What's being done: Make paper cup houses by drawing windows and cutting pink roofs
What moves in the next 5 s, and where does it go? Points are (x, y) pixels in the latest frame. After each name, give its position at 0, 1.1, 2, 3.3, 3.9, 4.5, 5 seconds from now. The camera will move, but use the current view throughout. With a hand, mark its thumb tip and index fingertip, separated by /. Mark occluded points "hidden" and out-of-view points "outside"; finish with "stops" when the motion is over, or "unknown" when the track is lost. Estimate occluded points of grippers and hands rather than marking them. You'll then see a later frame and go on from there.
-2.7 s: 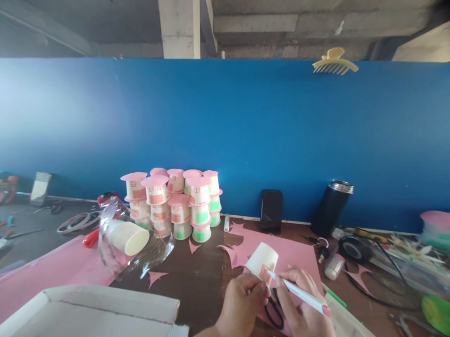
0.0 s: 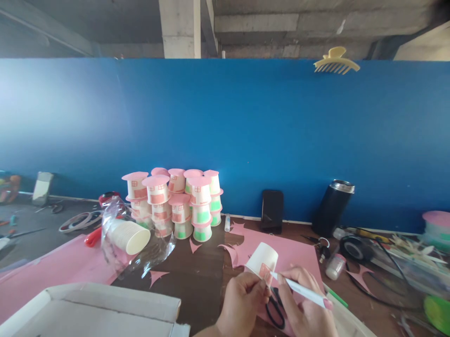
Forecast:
left hand: (267, 279)/(270, 296) (269, 279)/(271, 298) (269, 277)/(271, 293) (267, 273)/(269, 290) (259, 268)/(256, 274) (263, 270)/(262, 277) (261, 270)/(262, 278)

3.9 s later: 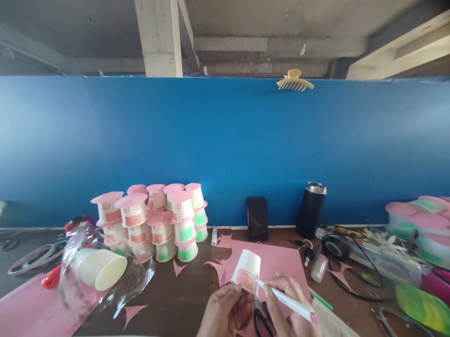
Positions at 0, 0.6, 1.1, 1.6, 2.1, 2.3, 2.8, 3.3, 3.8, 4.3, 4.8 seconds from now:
white paper cup with pink drawing: (247, 271) (249, 271) (249, 273) (252, 276) (248, 273) (247, 272) (247, 273) (253, 279) (249, 273) stops
left hand: (244, 284)/(243, 290) (248, 286)/(248, 293) (247, 286)/(249, 294) (250, 291)/(254, 301) (246, 286)/(249, 294) (245, 284)/(247, 291) (246, 284)/(250, 295) (250, 289)/(254, 302) (245, 284)/(247, 294) stops
right hand: (268, 289)/(267, 293) (267, 290)/(267, 296) (267, 291)/(266, 294) (266, 292)/(264, 292) (264, 291)/(264, 294) (265, 291)/(265, 295) (266, 291)/(266, 295) (267, 292)/(266, 293) (265, 293)/(264, 295) (264, 294)/(264, 298) (263, 298)/(262, 302)

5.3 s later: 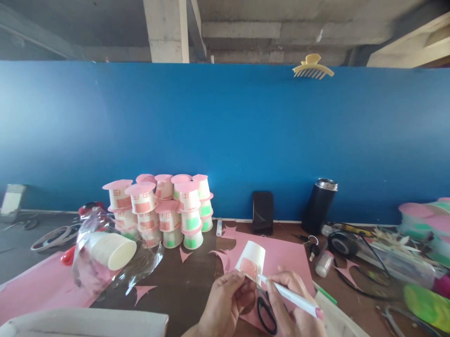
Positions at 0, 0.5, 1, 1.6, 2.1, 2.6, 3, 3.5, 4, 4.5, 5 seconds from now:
white marker with pink end: (291, 296) (288, 296) (285, 295) (289, 293) (290, 293) (288, 296) (285, 301) (282, 296) (282, 298) (280, 296) (285, 292)
left hand: (245, 271)/(246, 279) (247, 271)/(247, 280) (248, 272)/(247, 281) (248, 272)/(249, 283) (248, 272)/(252, 284) (249, 272)/(252, 284) (248, 273)/(250, 288) (254, 275)/(256, 289) (250, 272)/(254, 287) unknown
right hand: (270, 286)/(269, 287) (267, 285)/(266, 289) (267, 286)/(268, 293) (269, 284)/(267, 283) (271, 284)/(268, 281) (269, 287)/(268, 288) (268, 291)/(266, 297) (264, 289)/(261, 287) (267, 290)/(264, 293) (265, 291)/(260, 284) (267, 285)/(264, 282)

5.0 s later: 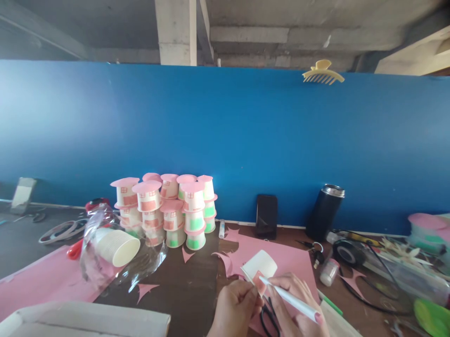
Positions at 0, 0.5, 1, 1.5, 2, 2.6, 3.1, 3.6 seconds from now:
white paper cup with pink drawing: (259, 270) (260, 268) (257, 261) (244, 251) stops
left hand: (260, 286)/(260, 305) (258, 280)/(258, 301) (251, 273)/(252, 281) (258, 299)/(253, 307) (252, 284)/(252, 303) (243, 294)/(243, 296) (228, 248)/(228, 259) (234, 251)/(233, 257)
right hand: (272, 291)/(268, 287) (274, 290)/(272, 289) (280, 289)/(276, 279) (280, 288)/(277, 281) (279, 289)/(275, 283) (275, 293)/(270, 288) (272, 292)/(269, 288) (273, 293)/(266, 280)

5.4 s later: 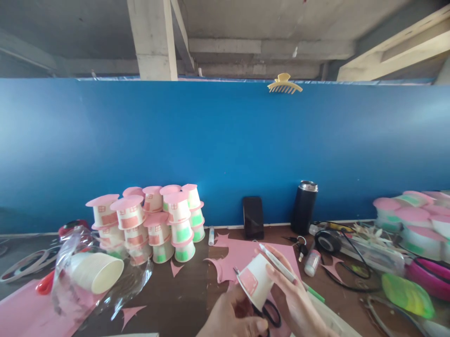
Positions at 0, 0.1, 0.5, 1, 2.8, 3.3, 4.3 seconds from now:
white paper cup with pink drawing: (257, 280) (258, 281) (253, 288) (253, 278) (238, 269) stops
white marker with pink end: (277, 263) (277, 262) (273, 266) (273, 268) (275, 288) stops
left hand: (267, 322)/(269, 305) (249, 290)/(262, 293) (239, 272)/(255, 279) (243, 285)/(254, 284) (226, 267)/(236, 271) stops
right hand: (272, 263)/(267, 246) (276, 265)/(270, 244) (269, 271)/(266, 248) (268, 265)/(263, 249) (260, 281)/(256, 275) stops

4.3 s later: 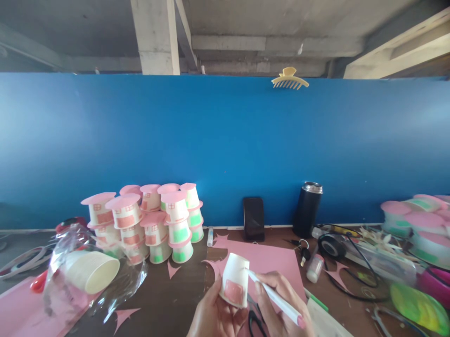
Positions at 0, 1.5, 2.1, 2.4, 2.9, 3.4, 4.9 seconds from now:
right hand: (261, 289)/(256, 282) (261, 291)/(256, 284) (260, 293)/(255, 287) (259, 294)/(255, 288) (258, 295)/(253, 290) (257, 295)/(252, 292) (262, 292)/(259, 285)

